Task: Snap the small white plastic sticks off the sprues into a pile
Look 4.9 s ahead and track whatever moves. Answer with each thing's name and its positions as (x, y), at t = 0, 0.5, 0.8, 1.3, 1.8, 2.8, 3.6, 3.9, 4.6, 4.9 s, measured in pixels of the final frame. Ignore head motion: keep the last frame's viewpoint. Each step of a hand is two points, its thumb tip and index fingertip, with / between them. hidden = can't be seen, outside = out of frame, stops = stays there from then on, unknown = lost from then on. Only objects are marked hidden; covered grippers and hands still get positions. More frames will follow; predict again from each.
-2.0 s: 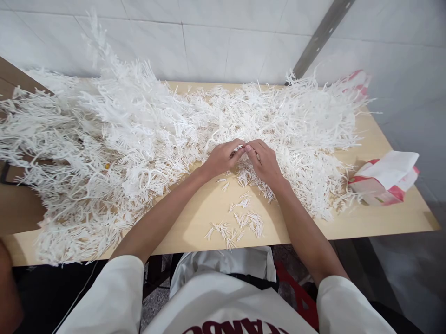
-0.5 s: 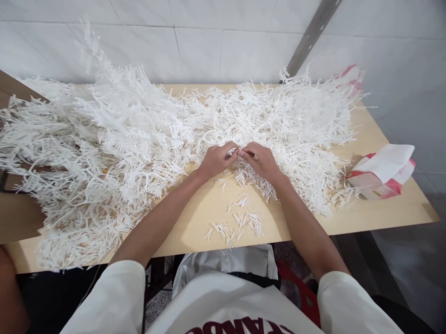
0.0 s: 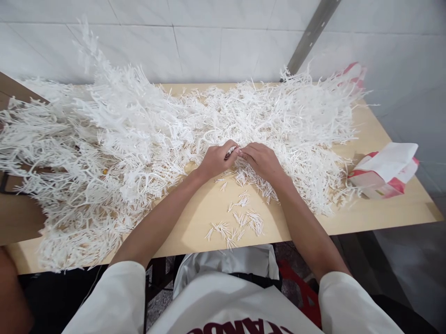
small white plastic sprue with sticks: (235, 149) (238, 154) (238, 155) (233, 147) (235, 149) (224, 139) (239, 149) (238, 152) (220, 137) (222, 136)
left hand: (238, 150)/(236, 151) (239, 154)/(237, 154) (241, 156)/(239, 155) (239, 152)/(240, 140) (238, 150)/(238, 146) (230, 141)/(231, 140) (235, 152)/(237, 147) (236, 152)/(237, 148) (226, 136)/(227, 136) (227, 137)/(230, 137)
right hand: (241, 154)/(238, 157) (246, 154)/(240, 156) (247, 149)/(243, 155) (254, 140)/(250, 127) (241, 149)/(240, 147) (246, 145)/(246, 143) (239, 152)/(239, 150) (241, 153)/(238, 154) (225, 172)/(220, 173) (247, 144)/(241, 134)

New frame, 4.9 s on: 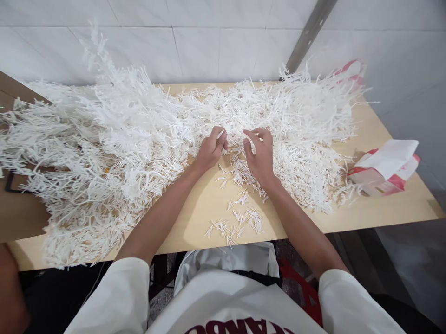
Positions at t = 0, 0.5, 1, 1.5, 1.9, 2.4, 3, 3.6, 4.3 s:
small white plastic sprue with sticks: (221, 135) (221, 138) (230, 141) (230, 143) (232, 150) (229, 144) (235, 143) (234, 150) (233, 147)
left hand: (226, 135)/(228, 135) (228, 137)/(227, 140) (236, 148)/(236, 129) (236, 148)/(231, 144) (237, 149)/(231, 151) (232, 144)/(230, 142) (234, 147)/(234, 145) (236, 150)/(231, 151) (234, 148)/(232, 146)
right hand: (245, 141)/(240, 132) (231, 159)/(236, 169) (244, 140)/(243, 131) (240, 143)/(238, 140) (240, 148)/(244, 153) (238, 150)/(234, 148) (236, 146)/(234, 141) (240, 152)/(243, 156) (238, 148)/(236, 148)

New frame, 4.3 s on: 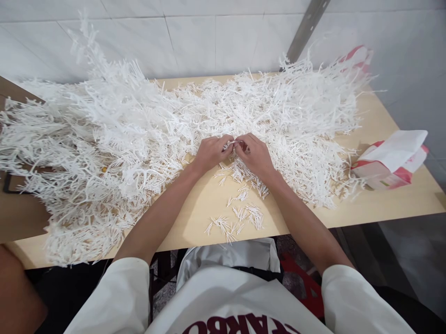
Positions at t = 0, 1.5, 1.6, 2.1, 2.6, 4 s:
small white plastic sprue with sticks: (232, 143) (231, 143) (232, 143) (235, 144) (214, 132) (238, 147)
left hand: (232, 144)/(231, 142) (233, 143)/(231, 142) (232, 141)/(231, 141) (233, 144)/(234, 143) (224, 131)/(222, 135) (230, 147)/(233, 149)
right hand: (237, 144)/(235, 144) (239, 141)/(238, 144) (241, 139)/(240, 145) (239, 141)/(241, 151) (234, 153)/(242, 160) (238, 151)/(244, 154)

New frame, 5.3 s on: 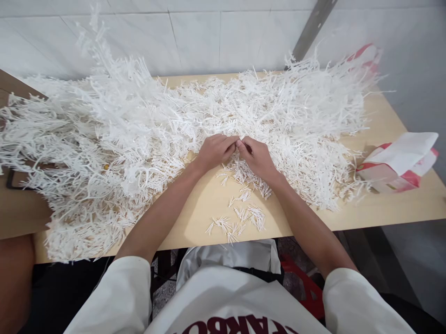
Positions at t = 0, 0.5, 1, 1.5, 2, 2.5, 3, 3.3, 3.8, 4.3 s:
small white plastic sprue with sticks: (238, 140) (226, 139) (230, 137) (232, 139) (235, 140) (240, 141) (238, 141) (227, 140) (234, 142) (233, 141)
left hand: (235, 143)/(237, 142) (230, 134)/(230, 136) (230, 135)/(232, 132) (233, 139)/(236, 129) (236, 139)/(236, 136) (234, 144)/(241, 142) (232, 144)/(239, 141) (224, 136)/(228, 131) (225, 139)/(231, 138) (228, 139)/(230, 132)
right hand: (237, 143)/(244, 153) (227, 164)/(238, 171) (235, 143)/(238, 148) (232, 147)/(232, 138) (238, 143)/(235, 140) (237, 149)/(241, 149) (235, 146)/(244, 153) (233, 147)/(238, 151) (247, 137)/(238, 146) (236, 143)/(241, 143)

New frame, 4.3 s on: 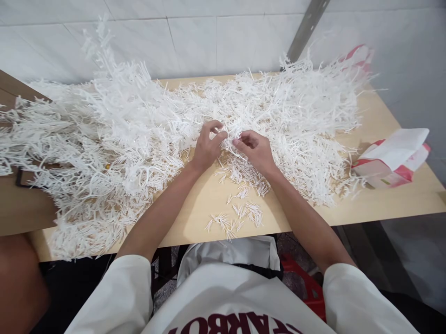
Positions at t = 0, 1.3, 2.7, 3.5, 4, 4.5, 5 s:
small white plastic sprue with sticks: (230, 139) (230, 143) (234, 150) (231, 142) (233, 148) (221, 135) (231, 139)
left hand: (225, 138)/(227, 131) (234, 142)/(231, 140) (238, 145)/(237, 146) (234, 142)/(235, 139) (237, 144)/(233, 147) (228, 130)/(228, 132) (234, 139)/(234, 141)
right hand: (233, 141)/(238, 141) (240, 139)/(238, 139) (239, 144)/(247, 156) (235, 142)/(232, 135) (238, 141)/(242, 150) (229, 155)/(229, 156) (233, 144)/(232, 140)

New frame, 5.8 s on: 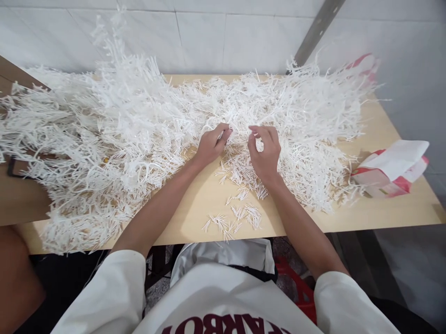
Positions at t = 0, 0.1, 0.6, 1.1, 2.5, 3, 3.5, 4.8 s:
small white plastic sprue with sticks: (225, 133) (228, 134) (221, 137) (230, 143) (223, 133) (230, 142) (235, 140) (234, 146)
left hand: (231, 131)/(231, 133) (233, 135)/(234, 135) (231, 133)/(229, 137) (237, 142)/(235, 143) (233, 130)/(230, 129) (239, 147)/(236, 132) (241, 142)/(238, 142) (239, 147)/(238, 145)
right hand: (251, 137)/(246, 129) (250, 135)/(246, 126) (239, 146)/(242, 156) (237, 146)/(240, 152) (244, 145)/(237, 135) (232, 149)/(229, 140) (247, 136)/(244, 139) (266, 129)/(258, 123)

